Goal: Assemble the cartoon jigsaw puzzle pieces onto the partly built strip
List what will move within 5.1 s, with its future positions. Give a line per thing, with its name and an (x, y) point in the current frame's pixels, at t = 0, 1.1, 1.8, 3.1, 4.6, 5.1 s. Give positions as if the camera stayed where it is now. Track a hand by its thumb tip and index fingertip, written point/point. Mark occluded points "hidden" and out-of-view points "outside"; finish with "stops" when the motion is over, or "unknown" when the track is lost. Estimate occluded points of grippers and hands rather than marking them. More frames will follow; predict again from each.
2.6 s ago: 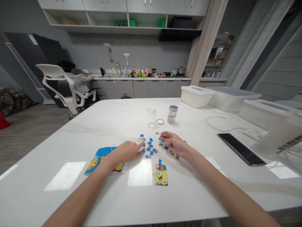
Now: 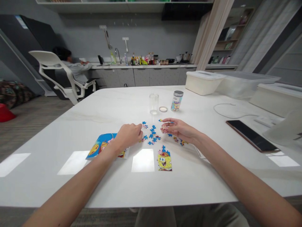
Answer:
left hand: (139, 131)/(138, 132) (148, 143)/(144, 138) (145, 138)/(146, 137) (144, 136)/(145, 135) (143, 137)/(141, 138) (147, 129)/(145, 131)
right hand: (164, 130)/(164, 122) (169, 124)/(170, 119) (165, 131)/(162, 126) (187, 121)/(183, 120) (182, 121)/(177, 122) (174, 125)/(170, 126)

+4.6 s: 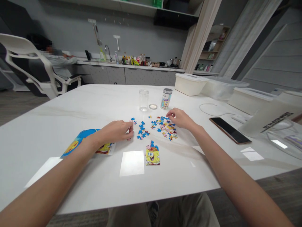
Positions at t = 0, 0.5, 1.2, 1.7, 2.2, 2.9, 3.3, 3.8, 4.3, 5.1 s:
left hand: (131, 133)/(129, 134) (135, 123)/(134, 126) (137, 124)/(136, 125) (139, 127)/(136, 126) (140, 127)/(136, 126) (141, 126)/(138, 125) (141, 127)/(137, 124) (140, 127)/(137, 127) (135, 129)/(137, 127) (147, 140)/(142, 143)
right hand: (170, 117)/(167, 118) (163, 121)/(159, 122) (159, 126)/(157, 128) (161, 130)/(156, 130) (160, 130)/(158, 131) (155, 125)/(155, 125) (154, 129)/(152, 126) (153, 127)/(153, 125) (155, 124)/(155, 117) (154, 129)/(153, 127)

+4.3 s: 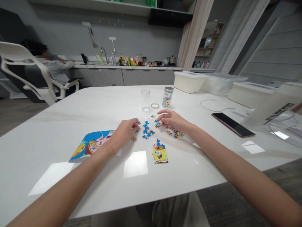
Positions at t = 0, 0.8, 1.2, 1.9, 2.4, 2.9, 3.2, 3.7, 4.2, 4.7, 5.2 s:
blue jigsaw piece: hidden hidden (161, 132) (161, 132) (161, 132) (161, 132) (161, 132) (161, 132) (160, 132) (159, 139) (161, 140)
left hand: (140, 129)/(142, 127) (153, 139)/(148, 142) (174, 187)/(174, 169) (170, 179)/(168, 160) stops
right hand: (159, 122)/(159, 115) (159, 128)/(157, 125) (167, 131)/(160, 132) (169, 125)/(164, 128) (157, 126)/(151, 125) (153, 126)/(145, 124) (152, 126)/(144, 125) (154, 126)/(150, 125) (156, 129)/(153, 127) (158, 135)/(155, 138) (160, 137)/(157, 138)

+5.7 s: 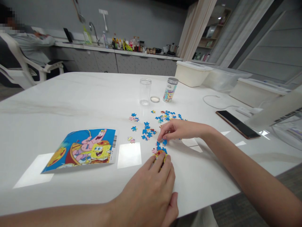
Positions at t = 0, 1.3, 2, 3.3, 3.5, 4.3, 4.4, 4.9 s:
partly built cartoon puzzle strip: (160, 153) (160, 153) (160, 153) (158, 150) (160, 159) (157, 157) (157, 152) (157, 153)
blue jigsaw piece: (164, 143) (162, 141) (161, 135) (164, 132) stops
blue jigsaw piece: hidden hidden hidden (181, 107) (180, 110) (179, 114) stops
left hand: (178, 193)/(173, 165) (179, 194)/(174, 166) (179, 195)/(173, 166) (169, 191)/(172, 158) (163, 185)/(176, 170) (159, 180)/(176, 165) (158, 180)/(176, 164) (164, 184)/(172, 165)
right hand: (163, 141)/(158, 143) (163, 141)/(160, 141) (162, 136)/(157, 134) (182, 106)/(178, 106) (183, 109)/(179, 109) (182, 111)/(178, 112) (183, 111)/(179, 111) (181, 114)/(179, 113)

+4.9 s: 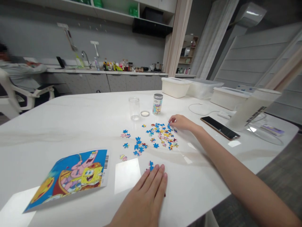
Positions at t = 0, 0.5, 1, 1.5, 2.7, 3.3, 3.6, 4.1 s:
partly built cartoon puzzle strip: (151, 168) (151, 168) (151, 168) (151, 168) (151, 168) (152, 172) (151, 174) (151, 176)
blue jigsaw piece: (156, 146) (156, 146) (156, 146) (156, 146) hidden (153, 152) (153, 153) (154, 161)
blue jigsaw piece: (169, 124) (169, 125) (168, 121) (158, 148) (160, 154) (160, 154) (160, 154) hidden
left hand: (159, 201)/(167, 177) (163, 208)/(166, 178) (163, 207)/(166, 178) (162, 205)/(166, 177) (168, 211)/(165, 175) outside/(168, 180) outside/(170, 183) outside/(165, 186)
right hand: (171, 124)/(169, 124) (172, 126)/(170, 126) (169, 123)/(169, 123) (159, 146)/(158, 148) (147, 141)/(141, 139) (153, 152)/(150, 153) (153, 152)/(153, 152) (155, 159)/(151, 162)

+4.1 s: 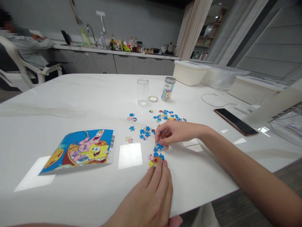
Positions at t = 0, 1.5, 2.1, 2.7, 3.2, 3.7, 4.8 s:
blue jigsaw piece: hidden hidden (169, 141) (157, 139) (157, 146) stops
left hand: (179, 211)/(170, 171) (180, 212)/(168, 171) (180, 211)/(168, 170) (180, 214)/(168, 171) (180, 213)/(168, 171) (180, 214)/(168, 171) (178, 216)/(186, 190)
right hand: (161, 145)/(157, 147) (163, 149)/(163, 151) (171, 142)/(169, 139) (157, 140)/(153, 140) (157, 146)/(157, 144) (156, 143)/(160, 142) (164, 113)/(164, 116)

